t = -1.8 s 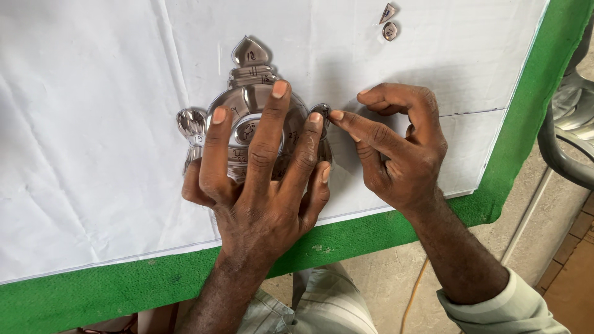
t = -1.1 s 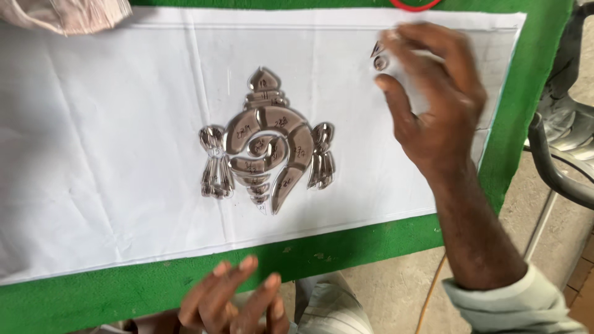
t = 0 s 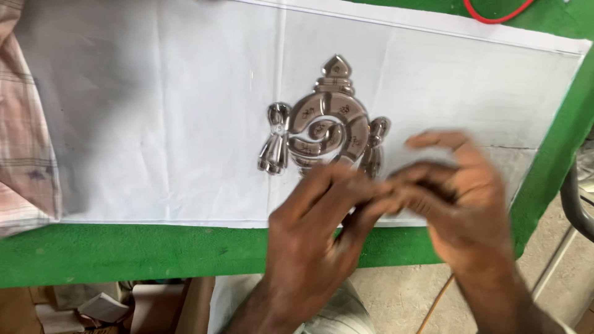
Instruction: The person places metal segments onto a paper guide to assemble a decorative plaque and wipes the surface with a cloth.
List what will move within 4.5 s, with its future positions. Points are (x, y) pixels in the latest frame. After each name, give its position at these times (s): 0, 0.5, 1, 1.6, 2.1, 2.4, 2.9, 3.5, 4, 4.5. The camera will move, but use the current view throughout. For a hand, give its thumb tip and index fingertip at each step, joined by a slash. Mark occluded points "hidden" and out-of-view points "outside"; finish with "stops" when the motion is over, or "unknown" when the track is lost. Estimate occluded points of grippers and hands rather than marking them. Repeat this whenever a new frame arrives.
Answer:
small triangular metal piece: hidden (298, 210) (300, 204) (298, 198) (299, 197) (300, 197) (309, 195) stops
small round metal piece: hidden hidden (446, 230) (477, 231) (438, 241) (411, 247) (363, 259) (277, 144) (276, 135) (278, 140)
left hand: (385, 208)/(379, 197) (291, 221)/(287, 210) (299, 221)/(289, 208) (295, 224)/(297, 207) (299, 220)/(300, 203) (298, 226)/(297, 208) (345, 274)/(339, 252) (270, 164)/(270, 151) (274, 163)/(278, 142) (268, 174)/(273, 156)
right hand: (403, 188)/(404, 154) (430, 238)/(422, 225) (459, 234)/(455, 230) (485, 232)/(474, 226) (486, 234)/(482, 222) (476, 240)/(473, 237) (373, 263)/(378, 250) (390, 233)/(387, 225) (435, 221)/(436, 214) (434, 221)/(435, 213)

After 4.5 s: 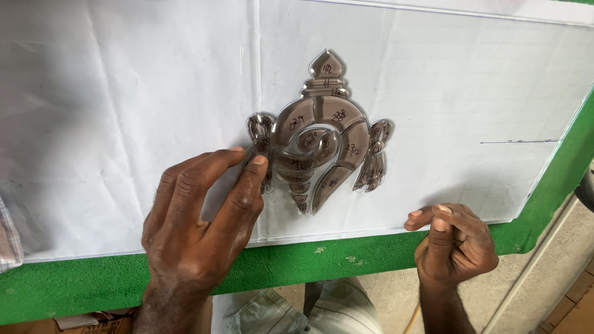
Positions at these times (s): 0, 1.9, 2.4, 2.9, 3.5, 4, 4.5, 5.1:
left hand: (257, 180)/(260, 161) outside unknown

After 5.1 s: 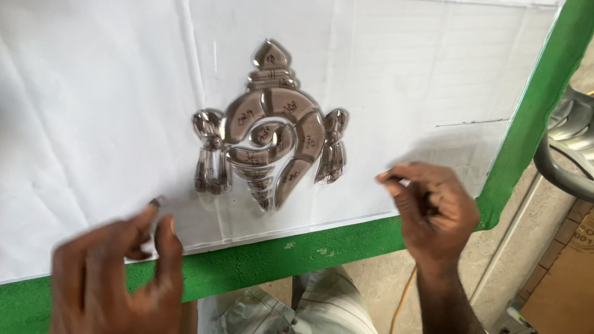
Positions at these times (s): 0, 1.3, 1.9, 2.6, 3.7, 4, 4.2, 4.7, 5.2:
tiny faceted metal piece: (158, 201) (142, 204) (142, 204) (142, 204) (214, 200) (232, 199) (230, 195) (226, 186) (225, 185)
left hand: (179, 227)/(160, 221) (321, 214)/(322, 188) (319, 222)/(322, 201) (321, 213)/(321, 187) (213, 205)/(195, 197) (248, 217)/(234, 206) (246, 211)/(236, 202) (244, 207)/(233, 194) (241, 201)/(225, 195)
right hand: (396, 180)/(404, 172) (357, 192)/(367, 183) (361, 189)/(368, 182) (366, 189)/(372, 183) (396, 183)/(394, 170) stops

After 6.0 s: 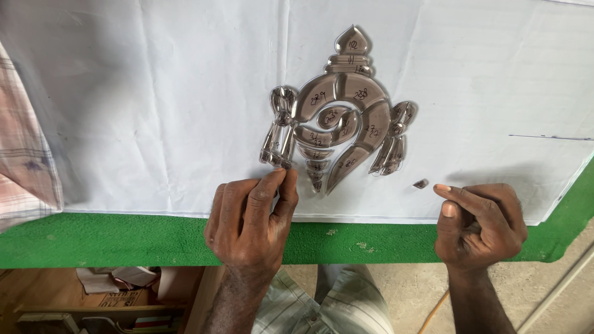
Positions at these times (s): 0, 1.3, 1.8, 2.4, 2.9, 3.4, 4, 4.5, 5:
left hand: (292, 175)/(277, 174) (242, 152)/(242, 148) (239, 151)/(243, 148) (234, 150)/(237, 149) (231, 150)/(235, 150) (237, 152)/(239, 153) (238, 156)/(243, 157) (247, 159)/(249, 160) (254, 162)/(256, 161)
right hand: (451, 200)/(450, 187) (457, 142)/(448, 142) (484, 152)/(462, 158) (477, 155)/(459, 162) (476, 158)/(455, 163) (474, 157)/(455, 162) (514, 150)/(537, 144) (521, 149)/(531, 141) (528, 148)/(543, 141)

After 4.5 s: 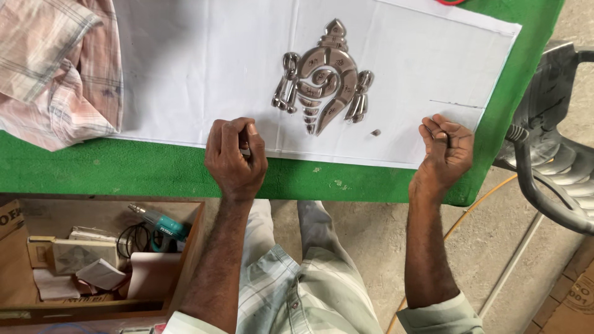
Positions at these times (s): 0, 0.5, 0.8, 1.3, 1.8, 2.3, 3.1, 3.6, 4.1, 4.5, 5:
tiny rounded metal piece: hidden hidden hidden hidden (400, 132) (390, 131) (374, 129) (372, 126) (362, 126) stops
left hand: (249, 123)/(250, 123) (254, 126)/(255, 125) (255, 128)/(258, 128) (254, 133)/(256, 131) (251, 136)/(254, 134) (239, 137)/(241, 135) (228, 138)/(232, 136) (227, 142)/(229, 142) (230, 144)/(231, 141) stops
right hand: (440, 127)/(445, 119) (442, 121)/(451, 117) (422, 128)/(429, 126) (409, 134)/(411, 129) (402, 135)/(410, 130) (394, 144)/(397, 139) (374, 135)/(379, 129) (371, 140)/(378, 130) (359, 142)/(367, 132) (359, 144)/(368, 133) (376, 159)/(386, 151)

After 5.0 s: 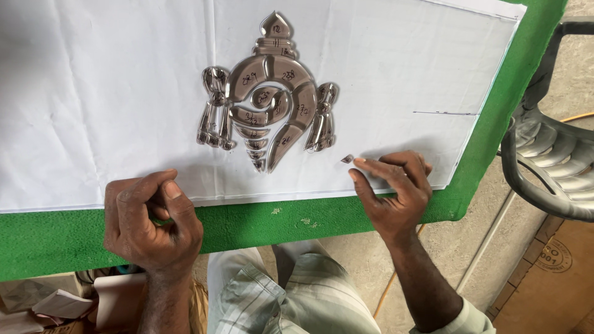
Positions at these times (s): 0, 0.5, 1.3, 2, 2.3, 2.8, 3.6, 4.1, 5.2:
tiny pointed metal piece: (347, 159) (320, 168) (311, 156) (312, 152) stops
left hand: (164, 178)/(167, 174) (167, 178)/(171, 172) (173, 178)/(175, 173) (171, 180)/(174, 174) (172, 181)/(174, 174) (231, 199)/(228, 187) (299, 175)/(296, 156) (301, 172)/(298, 151) (284, 183)/(285, 168)
right hand: (351, 171)/(363, 163) (321, 176)/(332, 168) (315, 173)/(321, 163) (316, 171)/(320, 159) (317, 171)/(322, 155) (346, 165)/(351, 153) (323, 160)/(341, 146) (322, 161)/(339, 140) (403, 154)/(484, 127)

